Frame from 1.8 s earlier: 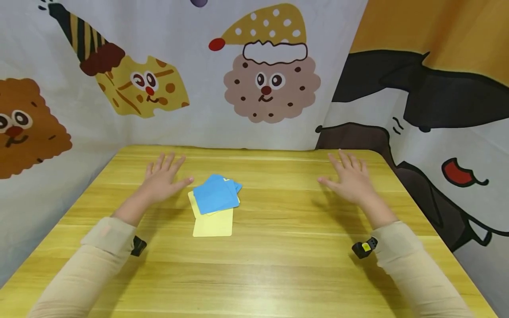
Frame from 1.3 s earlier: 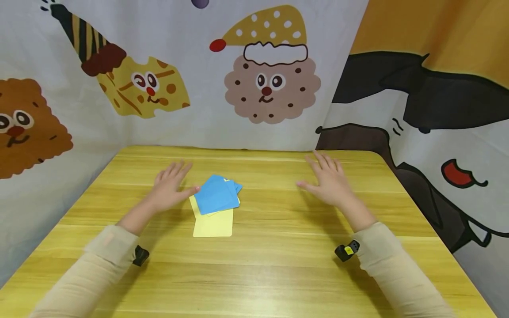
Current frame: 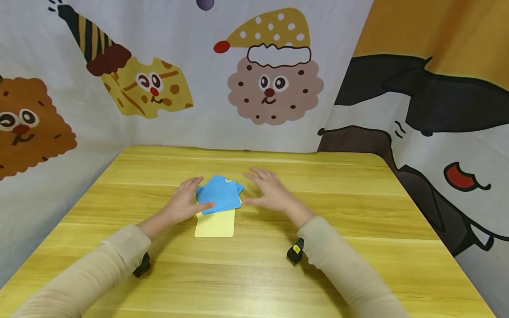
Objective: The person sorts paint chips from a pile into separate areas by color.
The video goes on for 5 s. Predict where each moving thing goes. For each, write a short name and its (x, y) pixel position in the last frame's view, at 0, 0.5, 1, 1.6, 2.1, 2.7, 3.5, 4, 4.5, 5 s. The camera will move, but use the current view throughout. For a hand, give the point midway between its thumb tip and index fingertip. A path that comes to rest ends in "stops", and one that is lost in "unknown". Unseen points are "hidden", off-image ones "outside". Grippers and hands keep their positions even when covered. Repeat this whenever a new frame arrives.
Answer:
blue paint chip: (219, 197) (218, 197) (218, 197) (217, 197) (217, 196) (217, 197) (216, 199) (218, 202) (224, 201) (238, 195)
left hand: (209, 191) (209, 194) (211, 197) (209, 198) (209, 199) (209, 199) (211, 200) (213, 202) (219, 202) (234, 195)
right hand: (244, 187) (230, 192) (226, 193) (222, 194) unknown

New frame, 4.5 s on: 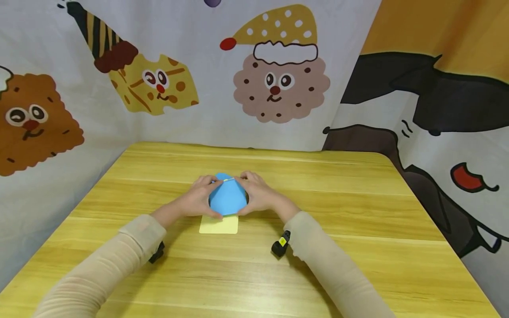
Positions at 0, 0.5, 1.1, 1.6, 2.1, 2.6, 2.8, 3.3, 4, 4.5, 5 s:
blue paint chip: (228, 198) (243, 192) (263, 189) (281, 188) (288, 188) stops
left hand: (224, 199) (239, 192) (260, 189) (276, 188) (284, 187) (285, 189) (285, 189) (285, 188) (274, 181) (258, 179) (236, 183)
right hand: (236, 195) (253, 190) (273, 188) (290, 188) (297, 187) (299, 189) (299, 190) (298, 190) (289, 187) (272, 188) (255, 190)

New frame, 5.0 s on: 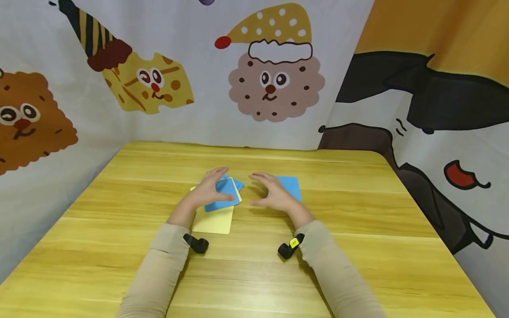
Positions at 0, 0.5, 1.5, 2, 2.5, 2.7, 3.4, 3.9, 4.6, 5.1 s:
blue paint chip: (223, 194) (223, 194) (218, 195) (219, 195) (224, 192) (227, 190) (246, 188) (265, 184) (282, 184) (285, 186)
left hand: (232, 182) (216, 193) (210, 197) (211, 197) (216, 193) (220, 192) (239, 189) (258, 185) (276, 184) (279, 186)
right hand: (250, 189) (239, 193) (228, 193) (228, 193) (234, 190) (237, 190) (256, 188) (275, 185) (292, 185) (295, 187)

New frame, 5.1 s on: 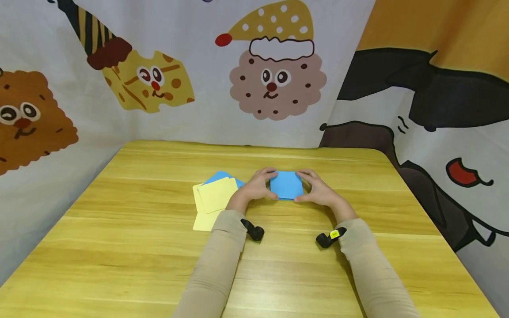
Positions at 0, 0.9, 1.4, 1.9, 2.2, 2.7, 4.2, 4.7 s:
left hand: (280, 185) (281, 185) (276, 182) (260, 183) (241, 186) (220, 190) (211, 197) (211, 195)
right hand: (296, 185) (296, 186) (292, 183) (277, 187) (264, 191) (245, 192) (226, 193) (227, 193)

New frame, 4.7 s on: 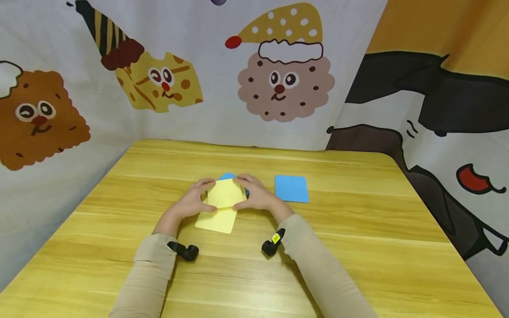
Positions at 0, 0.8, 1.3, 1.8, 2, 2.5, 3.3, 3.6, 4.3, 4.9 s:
yellow paint chip: (226, 193) (242, 197) (259, 207) (276, 216) (281, 217) (289, 223) (291, 226) (290, 224) (294, 224) (294, 224)
left hand: (217, 195) (235, 196) (254, 205) (272, 215) (277, 218) (285, 224) (287, 226) (284, 224) (251, 204) (228, 194)
right hand: (233, 193) (252, 197) (270, 207) (287, 218) (293, 221) (301, 227) (304, 229) (301, 224) (276, 208) (252, 198)

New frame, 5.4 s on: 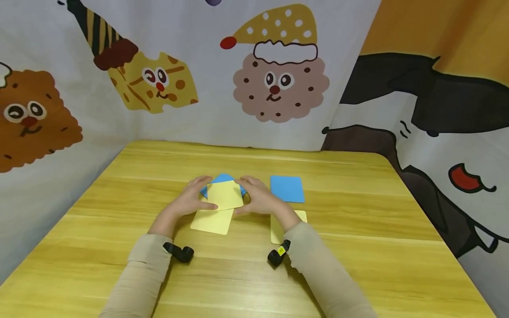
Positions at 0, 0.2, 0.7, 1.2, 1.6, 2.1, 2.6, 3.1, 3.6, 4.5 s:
yellow paint chip: (225, 195) (225, 195) (224, 196) (225, 196) (227, 193) (240, 194) (257, 202) (276, 215) (289, 224) (291, 227)
left hand: (216, 192) (214, 193) (215, 196) (216, 198) (218, 195) (230, 196) (248, 204) (267, 215) (282, 224) (283, 228)

